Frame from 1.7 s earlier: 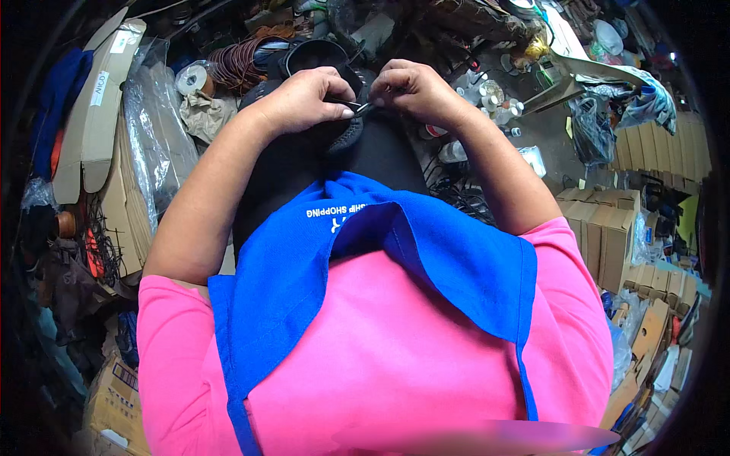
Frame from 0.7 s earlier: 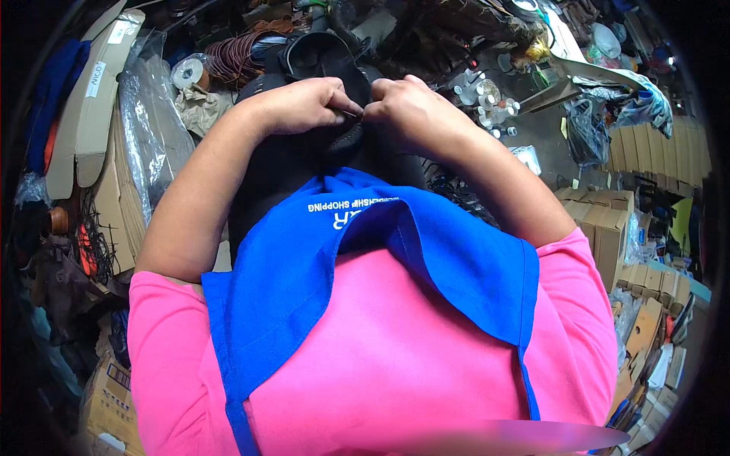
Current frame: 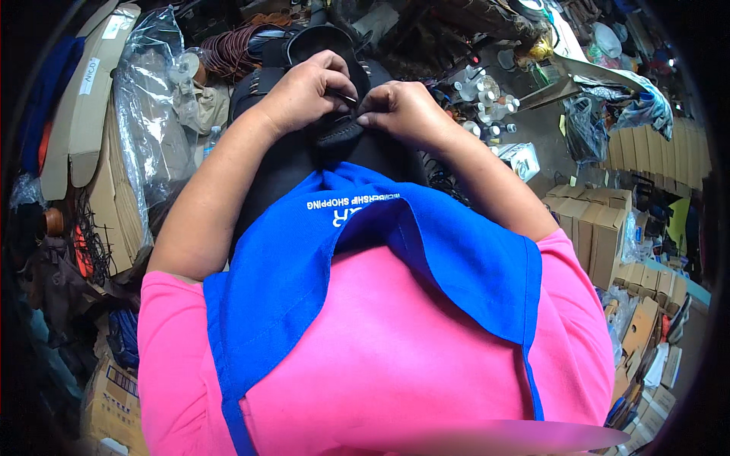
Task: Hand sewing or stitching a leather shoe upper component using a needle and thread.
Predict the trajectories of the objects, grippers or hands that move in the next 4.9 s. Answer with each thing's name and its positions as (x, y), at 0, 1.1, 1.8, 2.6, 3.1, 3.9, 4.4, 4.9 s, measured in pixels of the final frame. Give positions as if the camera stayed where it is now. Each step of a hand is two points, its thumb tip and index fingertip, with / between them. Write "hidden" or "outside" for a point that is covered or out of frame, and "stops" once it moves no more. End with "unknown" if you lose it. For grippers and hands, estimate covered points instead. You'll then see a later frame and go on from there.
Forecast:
black leather shoe upper: (339, 87) (331, 87) (311, 79) (343, 77) (336, 77) (350, 95) (344, 99) (338, 98)
dark sewing thread: hidden (371, 107) (315, 109) (328, 106) (283, 93) (366, 117) (365, 119) (354, 118)
left hand: (340, 106)/(349, 89) (188, 55)/(203, 68) (260, 59)/(245, 57) (302, 66)/(288, 47) (351, 144)/(340, 127) (353, 101)/(364, 93) (348, 103)/(363, 97) (349, 105)/(363, 98)
right hand: (369, 122)/(365, 112) (472, 104)/(464, 89) (345, 107)/(347, 90) (360, 120)/(375, 118) (362, 113)/(378, 105) (398, 116)/(397, 111) (392, 117)/(382, 106) (380, 113)/(370, 108)

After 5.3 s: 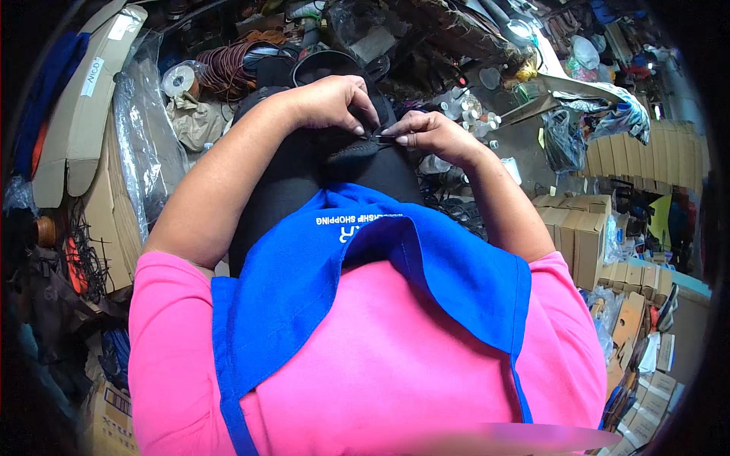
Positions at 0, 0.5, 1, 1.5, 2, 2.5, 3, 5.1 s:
black leather shoe upper: (348, 116) (341, 109) (339, 109) (340, 108) stops
steel sewing needle: hidden (342, 92) (342, 130) (346, 135) (354, 134) (368, 133) (388, 124) hidden
steel sewing needle: (379, 136) (355, 135) (354, 133) (351, 133) (348, 133) (345, 132) (344, 132) hidden
dark sewing thread: (348, 139) (338, 138) (348, 128) (370, 142) (372, 142) (360, 136) (366, 131) (356, 131)
left hand: (355, 135)/(375, 123) (308, 101)/(331, 87) (313, 143)/(325, 133) (319, 139)/(332, 134) (334, 138)/(346, 133) (336, 142)/(334, 128) (329, 136)/(324, 129) (94, 147)/(96, 147)
right hand: (398, 146)/(385, 136) (384, 146)/(372, 132) (390, 153)/(371, 136) (388, 139)/(370, 133) (385, 145)/(368, 134) (374, 139)/(365, 129) (386, 132)/(387, 129) (519, 123)/(514, 123)

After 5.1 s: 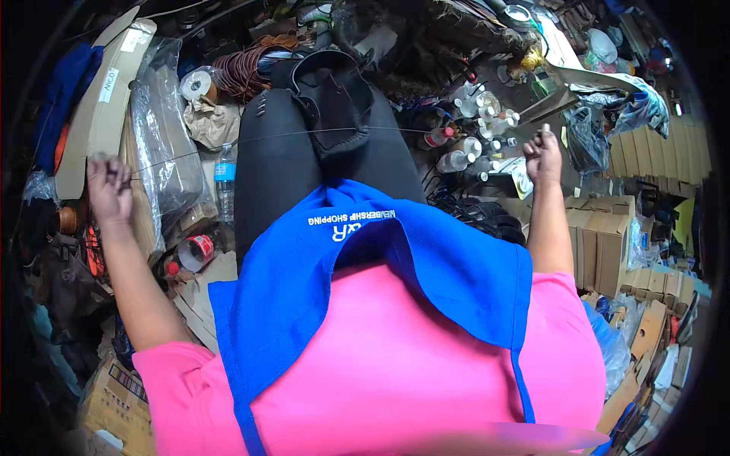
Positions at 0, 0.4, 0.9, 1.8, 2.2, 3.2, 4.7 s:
steel sewing needle: hidden (371, 112) (364, 131) hidden hidden hidden hidden
dark sewing thread: (348, 128) (360, 122) hidden hidden (341, 134) (370, 130) (356, 132)
left hand: (112, 153)/(114, 153) (345, 124)/(355, 104) (346, 131)/(356, 120) (341, 127)/(352, 115) (317, 134)/(314, 122) (246, 73)/(252, 70) (345, 124)/(358, 115)
right hand: (524, 112)/(520, 113) (387, 112)/(381, 106) (373, 138)/(369, 129) (374, 141)/(366, 133) (377, 138)/(380, 138) (453, 110)/(445, 97) (390, 126)/(375, 118)

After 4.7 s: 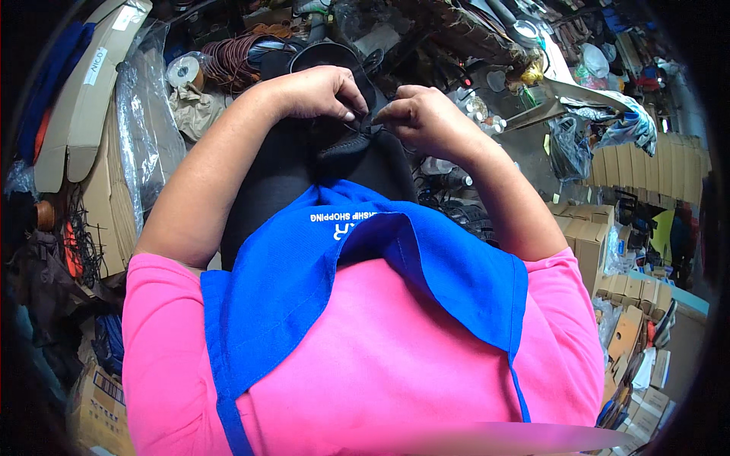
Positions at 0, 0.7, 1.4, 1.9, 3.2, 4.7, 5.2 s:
black leather shoe upper: (346, 112) (341, 108) (336, 103) stops
steel sewing needle: hidden hidden (326, 140) (345, 129) stops
dark sewing thread: (358, 132) (345, 128) (331, 124) (346, 134) (352, 135) stops
left hand: (347, 123)/(362, 114) (343, 128)/(364, 114) (295, 144)/(309, 134) (315, 132)/(333, 123) (317, 134)/(334, 126) (326, 135)/(329, 129) (320, 135)/(329, 130)
right hand: (395, 130)/(380, 120) (388, 137)/(373, 128) (383, 149)/(366, 131) (390, 131)/(368, 125) (383, 133)/(366, 129) (377, 140)/(365, 124) (380, 141)/(365, 127)

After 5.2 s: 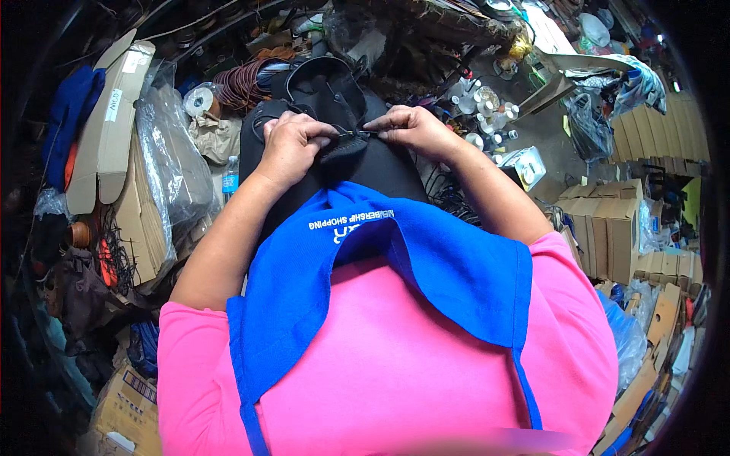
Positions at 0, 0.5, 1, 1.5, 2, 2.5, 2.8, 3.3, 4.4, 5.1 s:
steel sewing needle: (344, 133) (344, 133) (365, 130) (371, 126) (377, 123) hidden hidden hidden hidden hidden
dark sewing thread: (357, 133) (358, 133) (358, 132) (361, 131) (364, 131) (374, 136) (369, 135) (381, 136) (352, 129) (344, 127)
left hand: (325, 141)/(333, 136) (323, 141)/(333, 135) (341, 140)/(338, 133) (337, 136)/(330, 129) (337, 134)/(334, 126) (337, 133)/(337, 126) (334, 134)/(335, 127) (353, 128)/(333, 128) (228, 147)/(229, 145) (135, 174)/(142, 167)
right hand: (382, 139)/(366, 128) (383, 139)/(366, 128) (376, 136)/(364, 126) (365, 126)/(371, 121) (386, 139)/(390, 134) (416, 151)/(412, 141) (396, 146)/(391, 140) (407, 144)/(411, 138) (442, 103)/(441, 104) (519, 91)/(513, 93)

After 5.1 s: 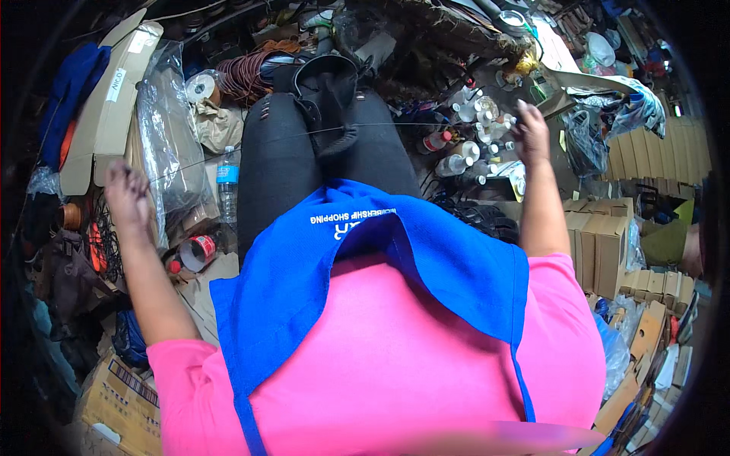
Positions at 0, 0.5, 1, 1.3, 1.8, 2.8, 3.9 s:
black leather shoe upper: (328, 107) (342, 105) (341, 106) (342, 106) (344, 104) (337, 106) (335, 112)
dark sewing thread: (348, 127) hidden hidden hidden hidden (382, 122) (370, 148)
left hand: (135, 156)/(142, 149) (349, 124)/(356, 104) (355, 128)/(358, 119) (346, 133)/(360, 126) (341, 130)/(357, 119) (266, 70)/(279, 93) unknown
right hand: (520, 106)/(514, 107) (382, 119)/(376, 109) (379, 131)/(372, 122) (382, 139)/(373, 129) (375, 135)/(370, 134) (413, 145)/(422, 145) (518, 97)/(538, 55)

